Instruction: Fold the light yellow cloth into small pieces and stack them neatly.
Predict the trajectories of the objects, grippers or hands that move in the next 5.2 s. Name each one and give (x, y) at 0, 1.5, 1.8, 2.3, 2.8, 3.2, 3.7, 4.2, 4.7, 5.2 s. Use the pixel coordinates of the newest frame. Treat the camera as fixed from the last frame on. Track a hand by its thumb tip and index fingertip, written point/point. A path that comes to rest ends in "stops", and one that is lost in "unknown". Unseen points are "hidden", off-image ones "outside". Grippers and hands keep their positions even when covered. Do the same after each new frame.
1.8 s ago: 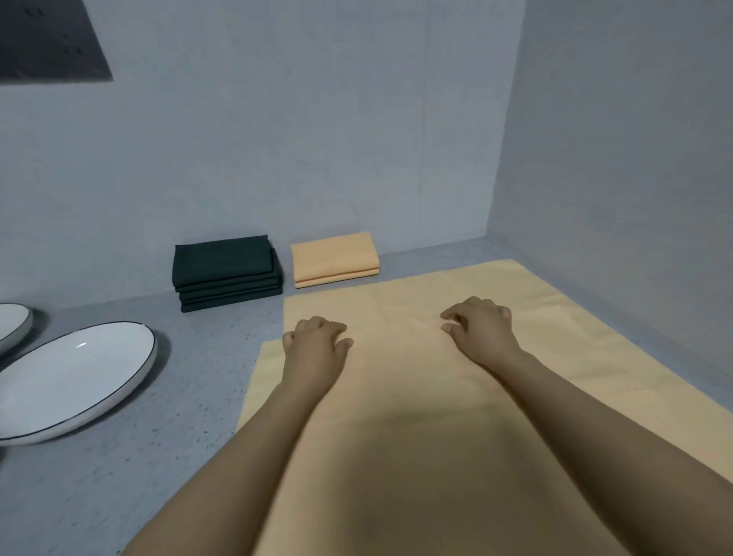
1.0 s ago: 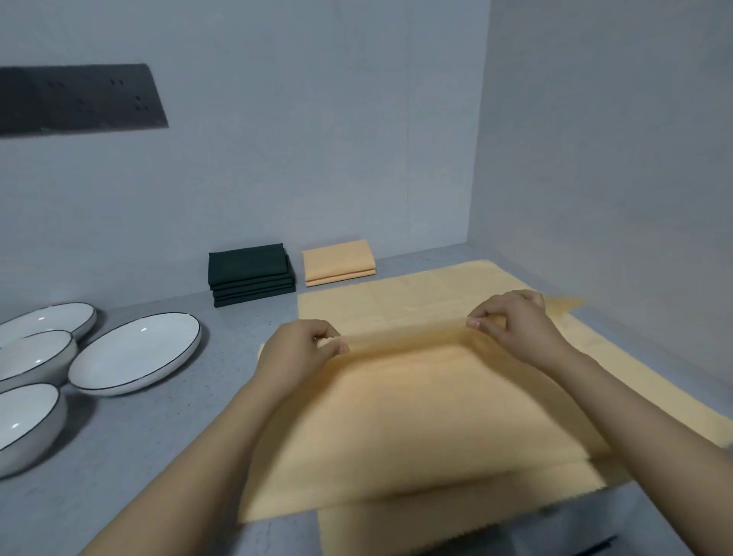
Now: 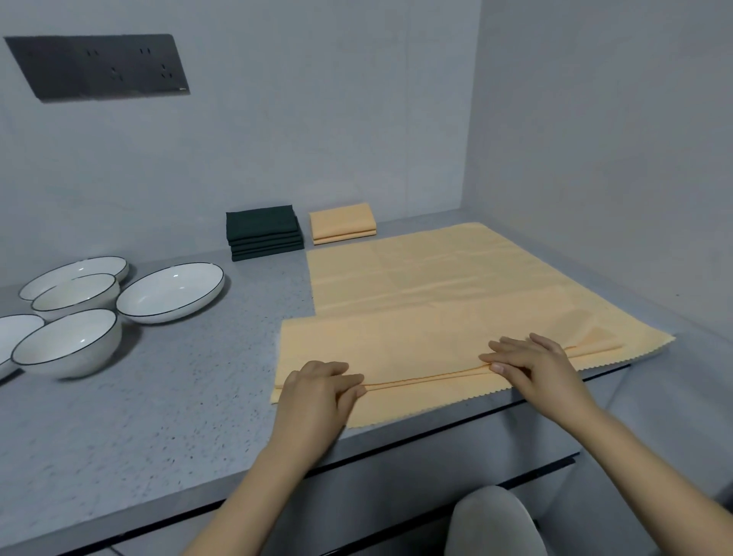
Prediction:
light yellow cloth: (435, 342) (438, 345) (446, 347) (442, 345) (436, 346) (435, 353) (433, 349) (429, 355) (421, 352) (431, 357)
left hand: (362, 388)/(361, 384) (416, 321)/(408, 297) (415, 321)/(407, 297) (415, 321)/(407, 297) (416, 321)/(408, 298) (418, 321)/(409, 296) (416, 321)/(408, 296) (420, 320)/(411, 296) (333, 333)/(327, 311) (312, 325)/(305, 322)
right hand: (491, 366)/(479, 356) (460, 313)/(460, 294) (516, 307)/(525, 291) (571, 315)/(574, 306) (589, 323)/(577, 320) (441, 311)/(436, 293) (521, 298)/(531, 284) (431, 312)/(429, 292) (424, 314)/(424, 294) (376, 338)/(372, 310)

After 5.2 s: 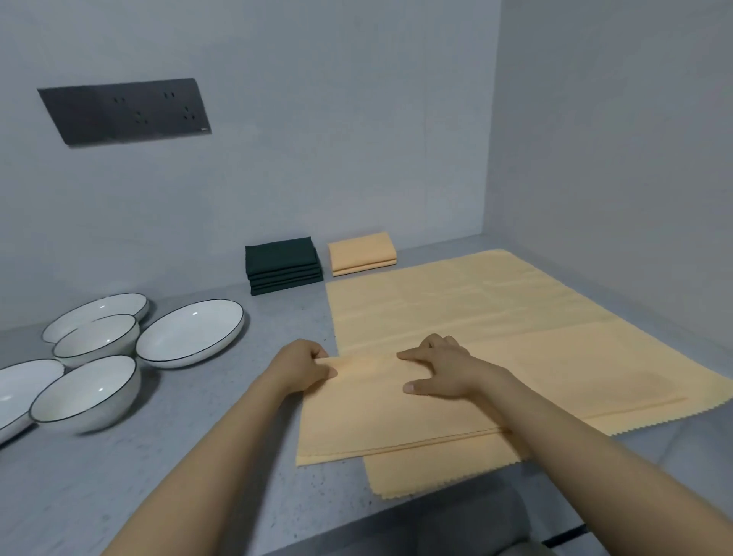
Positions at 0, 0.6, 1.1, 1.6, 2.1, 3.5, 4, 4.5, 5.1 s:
light yellow cloth: (464, 406) (464, 418) (467, 397) (526, 381) (506, 397) (406, 377) (405, 369) (412, 376) (412, 369)
left hand: (334, 370)/(327, 367) (335, 353)/(314, 353) (425, 294)/(420, 305) (511, 348)/(498, 358) (479, 358)/(479, 338) (369, 371)/(374, 362) (404, 399)/(393, 363) (375, 365)/(377, 346) (358, 345)/(354, 343)
right hand: (403, 385)/(397, 352) (418, 432)/(403, 353) (462, 366)/(456, 341) (535, 352)/(523, 363) (524, 399)/(507, 383) (436, 356)/(422, 348) (413, 392)/(430, 353) (445, 359)/(438, 340) (458, 348)/(456, 345)

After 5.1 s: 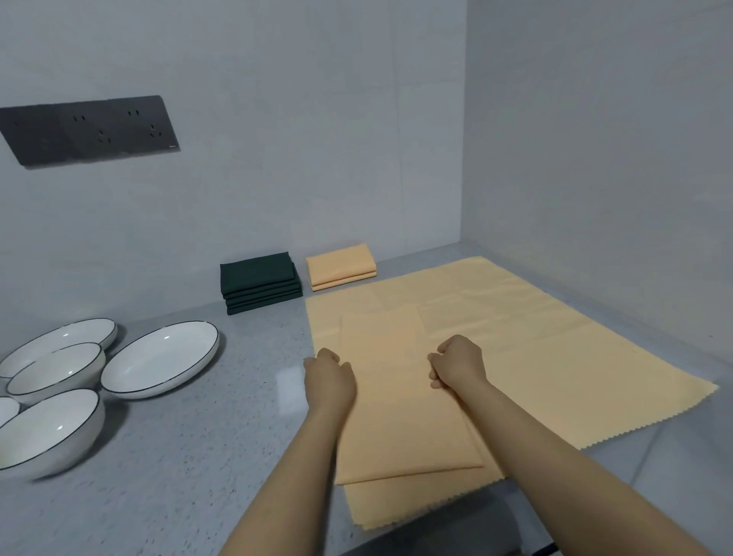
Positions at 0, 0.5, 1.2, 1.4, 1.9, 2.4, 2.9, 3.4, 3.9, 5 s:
light yellow cloth: (396, 384) (394, 375) (400, 414) (400, 414) (397, 414) (399, 414) (397, 407) (393, 401) (402, 407) (394, 388)
left hand: (340, 362)/(336, 360) (347, 354)/(344, 360) (320, 353)/(347, 375) (335, 360)/(354, 376) (356, 369)/(357, 352) (385, 397)/(371, 364) (395, 423)/(398, 403) (400, 459)/(404, 427) (376, 404)/(370, 417) (350, 365)/(342, 367)
right hand: (441, 360)/(439, 357) (436, 356)/(435, 354) (425, 351)/(425, 357) (419, 364)/(420, 356) (406, 355)/(402, 341) (404, 390)/(407, 355) (412, 425)/(399, 411) (423, 435)/(413, 430) (432, 420)/(443, 409) (429, 352)/(442, 348)

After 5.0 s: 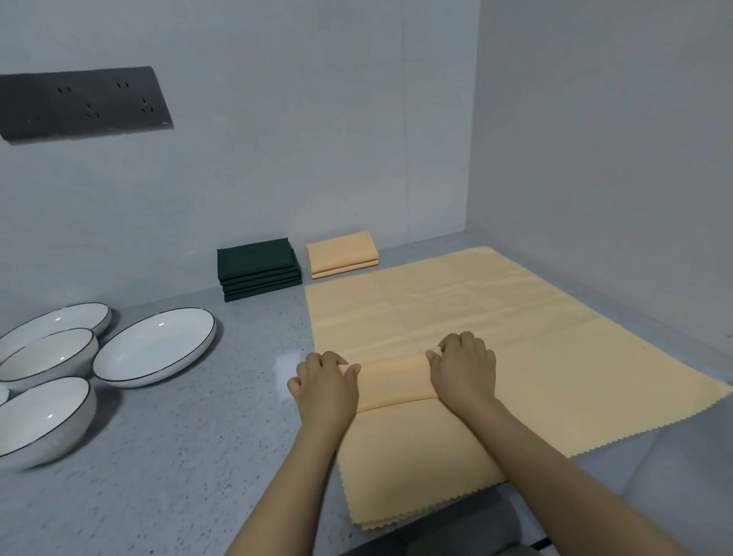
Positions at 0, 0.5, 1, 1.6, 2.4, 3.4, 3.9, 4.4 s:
light yellow cloth: (395, 382) (389, 362) (374, 287) (341, 240) (342, 255) (343, 240) (342, 252) (342, 253)
left hand: (350, 357)/(342, 359) (345, 337)/(339, 340) (339, 291)/(341, 281) (325, 244)/(316, 240) (341, 261)/(332, 251) (344, 257)/(336, 235) (351, 261)/(343, 252) (351, 263)/(340, 253)
right hand: (432, 346)/(445, 341) (442, 331)/(440, 326) (412, 264)/(419, 268) (364, 235)/(364, 228) (364, 250)/(368, 244) (359, 251)/(359, 234) (358, 257)/(359, 250) (357, 259)/(358, 249)

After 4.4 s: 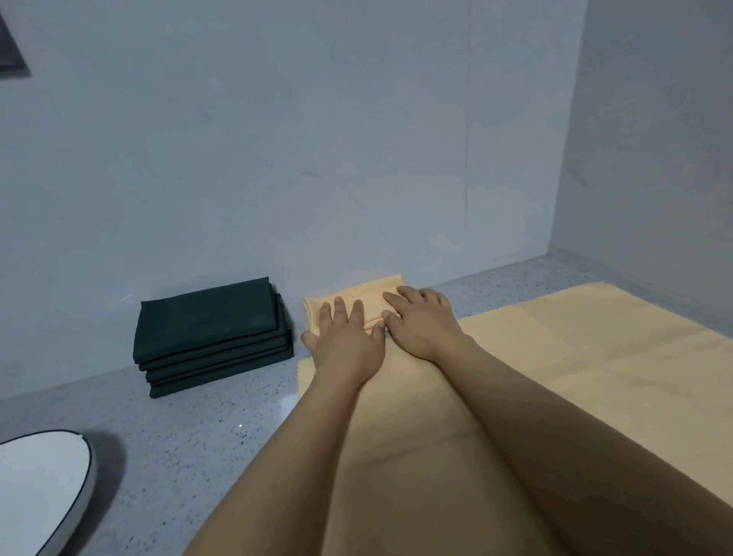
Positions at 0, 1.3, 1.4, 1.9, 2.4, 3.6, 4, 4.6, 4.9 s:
light yellow cloth: (458, 418) (458, 418) (458, 418) (458, 418) (458, 418) (649, 508) (614, 541) outside outside
left hand: (377, 317)/(356, 296) (373, 339)/(364, 301) (383, 366)/(371, 324) outside unknown
right hand: (386, 308)/(385, 289) (415, 317)/(400, 288) (432, 346)/(417, 313) outside unknown

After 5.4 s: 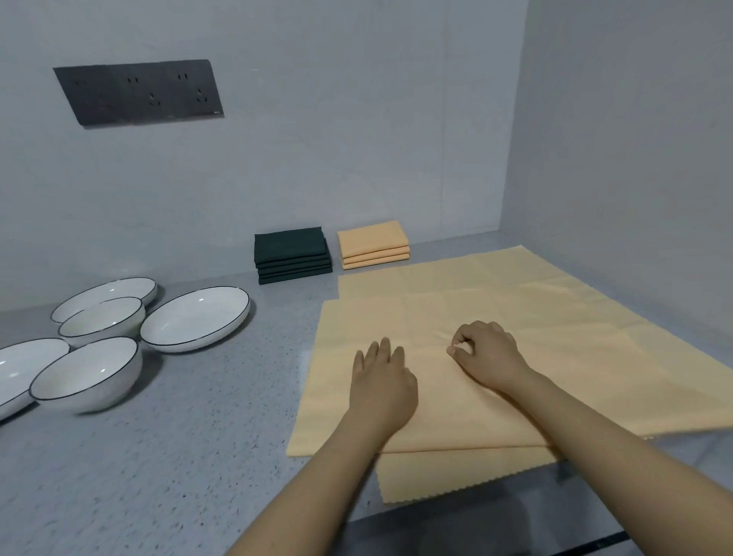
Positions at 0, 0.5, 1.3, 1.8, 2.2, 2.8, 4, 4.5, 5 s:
light yellow cloth: (458, 384) (462, 382) (482, 375) (491, 377) (476, 380) (479, 378) (460, 376) (459, 375) (443, 358)
left hand: (402, 362)/(397, 339) (417, 368)/(399, 339) (451, 365)/(445, 331) (471, 377)/(452, 344) (467, 375)/(448, 343) (465, 376)/(445, 344) (403, 387)/(384, 353) (382, 377)/(369, 373) (373, 303)/(376, 313)
right hand: (450, 341)/(451, 344) (447, 339)/(449, 338) (520, 332)/(523, 337) (542, 328)/(546, 335) (494, 366)/(477, 344) (577, 359)/(572, 334) (486, 364)/(475, 338) (478, 361)/(471, 341) (453, 296)/(448, 288)

